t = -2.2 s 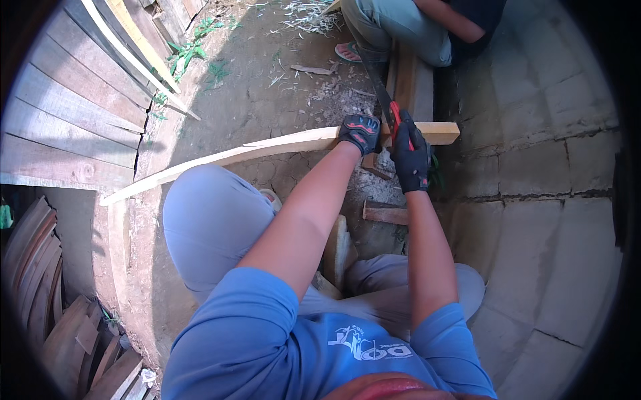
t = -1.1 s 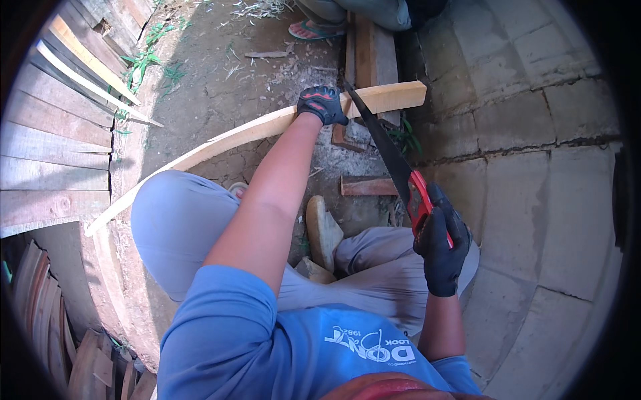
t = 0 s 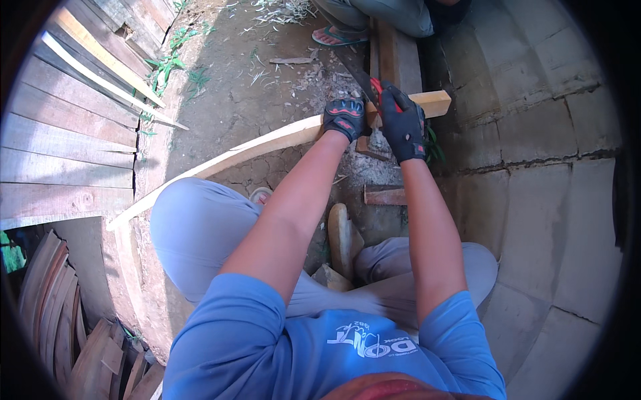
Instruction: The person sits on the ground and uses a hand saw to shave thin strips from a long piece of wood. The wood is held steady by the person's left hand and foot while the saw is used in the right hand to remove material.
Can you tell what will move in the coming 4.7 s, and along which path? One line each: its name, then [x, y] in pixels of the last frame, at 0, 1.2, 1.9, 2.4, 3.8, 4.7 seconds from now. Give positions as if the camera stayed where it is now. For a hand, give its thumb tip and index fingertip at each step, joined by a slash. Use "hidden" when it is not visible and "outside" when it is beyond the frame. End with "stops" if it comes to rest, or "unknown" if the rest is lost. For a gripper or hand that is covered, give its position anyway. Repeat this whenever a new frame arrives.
hand saw with red handle: [374, 90] [410, 168] [396, 127] [361, 74] [404, 146] [392, 109]
long tapered wooden slat: [282, 138] [279, 138] [277, 137] [263, 140] [281, 134] [284, 135]
left hand: [368, 129]/[359, 108] [370, 133]/[357, 110] [373, 131]/[360, 106] [370, 118]/[356, 83] [367, 126]/[356, 104] [368, 125]/[358, 106]
right hand: [387, 91]/[385, 86] [432, 195]/[431, 175] [416, 145]/[415, 129] [377, 77]/[380, 72] [421, 173]/[419, 153] [409, 116]/[406, 104]

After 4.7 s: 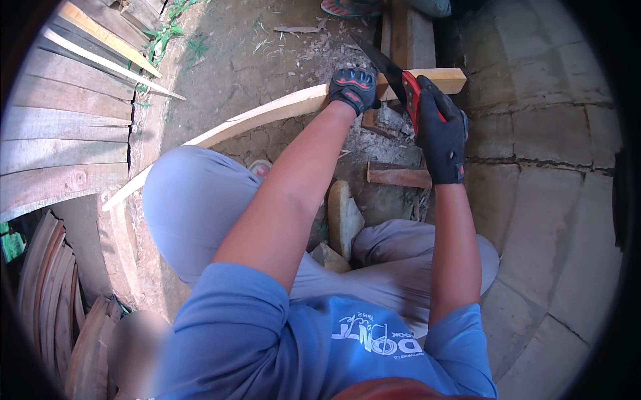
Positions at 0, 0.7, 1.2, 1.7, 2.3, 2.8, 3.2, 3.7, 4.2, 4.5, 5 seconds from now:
hand saw with red handle: [406, 88] [391, 76] [426, 173] [443, 175] [423, 180] [443, 175] [435, 184] [457, 170] [426, 182] [422, 152] [443, 171]
left hand: [377, 102]/[367, 81] [380, 113]/[367, 87] [378, 116]/[364, 85] [380, 103]/[370, 89] [378, 107]/[370, 92] [380, 104]/[370, 90] [380, 104]/[370, 92] [380, 103]/[369, 90] [380, 104]/[369, 91] [380, 106]/[371, 88] [377, 97]/[368, 81]
right hand: [424, 97]/[421, 85] [404, 91]/[403, 76] [441, 215]/[442, 192] [468, 219]/[470, 193] [452, 224]/[453, 198] [475, 215]/[477, 192] [473, 217]/[474, 192] [458, 219]/[463, 199] [435, 231]/[445, 209] [433, 184]/[441, 160] [459, 218]/[469, 195]

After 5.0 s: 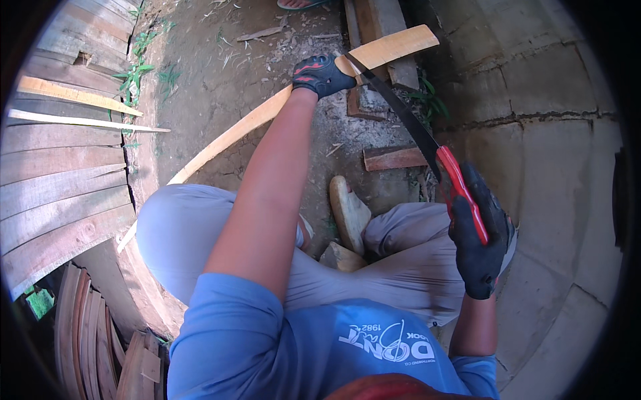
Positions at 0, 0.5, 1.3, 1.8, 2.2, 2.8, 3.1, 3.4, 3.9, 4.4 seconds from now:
hand saw with red handle: [433, 150] [361, 79] [326, 41] [354, 59] [420, 145] [419, 151] [398, 116] [361, 77] [359, 67] [353, 62]
long tapered wooden slat: [264, 112] [266, 123] [266, 129] [262, 126] [272, 132] [278, 137] [276, 137] [275, 142] [279, 138] [276, 136]
left hand: [352, 81]/[340, 67] [358, 83]/[336, 71] [354, 89]/[338, 72] [342, 80]/[333, 69] [352, 87]/[344, 78] [357, 97]/[352, 89] [357, 99]/[351, 91] [359, 99]/[352, 90] stops
right hand: [460, 200]/[468, 171] [366, 101]/[373, 80] [332, 46]/[337, 39] [375, 79]/[373, 60] [451, 198]/[454, 169] [446, 195]/[448, 168] [423, 145]/[421, 120] [379, 97]/[379, 77] [371, 82]/[373, 66] [365, 76]/[366, 62]

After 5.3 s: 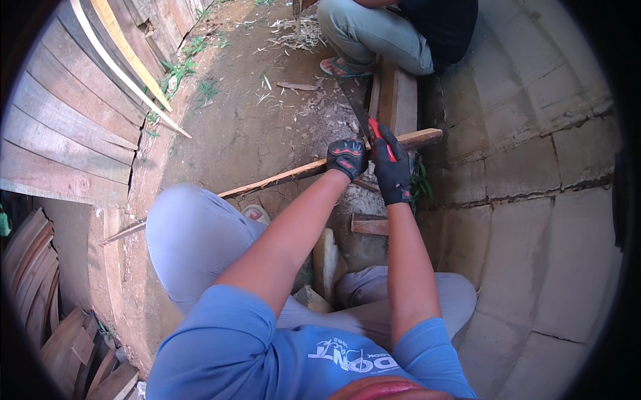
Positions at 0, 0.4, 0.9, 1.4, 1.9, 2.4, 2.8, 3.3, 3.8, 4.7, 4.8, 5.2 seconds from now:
hand saw with red handle: [371, 127] [371, 126] [388, 169] [425, 228] [424, 232] [424, 233] [422, 234] [403, 197] [393, 175] [365, 121] stops
right hand: [380, 141]/[382, 129] [379, 144]/[382, 130] [404, 188]/[406, 171] [452, 275]/[457, 252] [445, 279]/[445, 270] [445, 278]/[446, 256] [442, 273]/[446, 252] [419, 224]/[422, 205] [408, 203]/[409, 186] [374, 127]/[376, 117] [375, 128]/[377, 118] [384, 128]/[379, 118]

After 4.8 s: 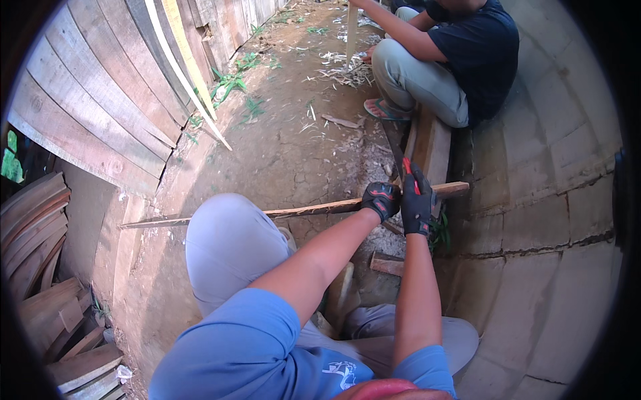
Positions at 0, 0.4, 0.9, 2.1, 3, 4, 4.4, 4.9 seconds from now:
hand saw with red handle: [404, 164] [405, 166] [403, 166] [404, 165] [404, 168] [432, 269] [436, 269] [427, 247]
right hand: [410, 174]/[413, 165] [418, 174]/[414, 165] [418, 172]/[413, 164] [419, 172]/[414, 164] [413, 175]/[416, 166] [446, 306]/[449, 288] [451, 304]/[455, 286] [437, 272]/[439, 258]

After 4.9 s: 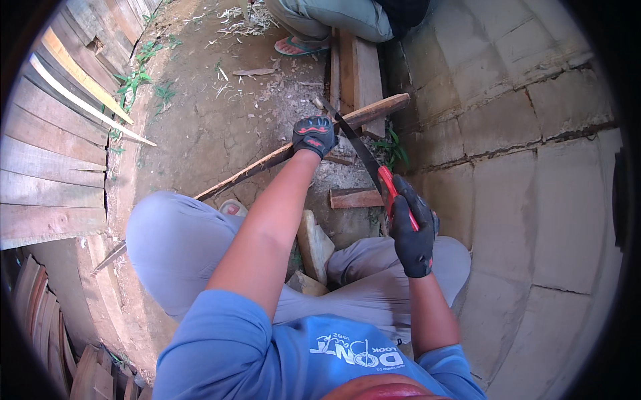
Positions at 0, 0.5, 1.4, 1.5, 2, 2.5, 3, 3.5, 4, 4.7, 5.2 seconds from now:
hand saw with red handle: [379, 174] [355, 134] [328, 99] [333, 103] [361, 145] [399, 205] [387, 178] [369, 151] [341, 113] [335, 108] [342, 122]
left hand: [329, 132]/[323, 127] [331, 134]/[326, 129] [330, 131]/[322, 127] [331, 131]/[320, 127] [328, 134]/[320, 128] [332, 132]/[317, 125] [332, 136]/[320, 126] [328, 130]/[322, 125] [332, 130]/[324, 127] [335, 133]/[329, 130] [338, 146]/[325, 130]
right hand: [399, 198]/[396, 182] [372, 149]/[369, 136] [336, 109]/[335, 97] [342, 119]/[339, 106] [367, 166]/[367, 147] [411, 237]/[413, 215] [408, 206]/[407, 186] [389, 169]/[386, 154] [353, 122]/[353, 113] [348, 111]/[347, 105] [360, 138]/[358, 125]

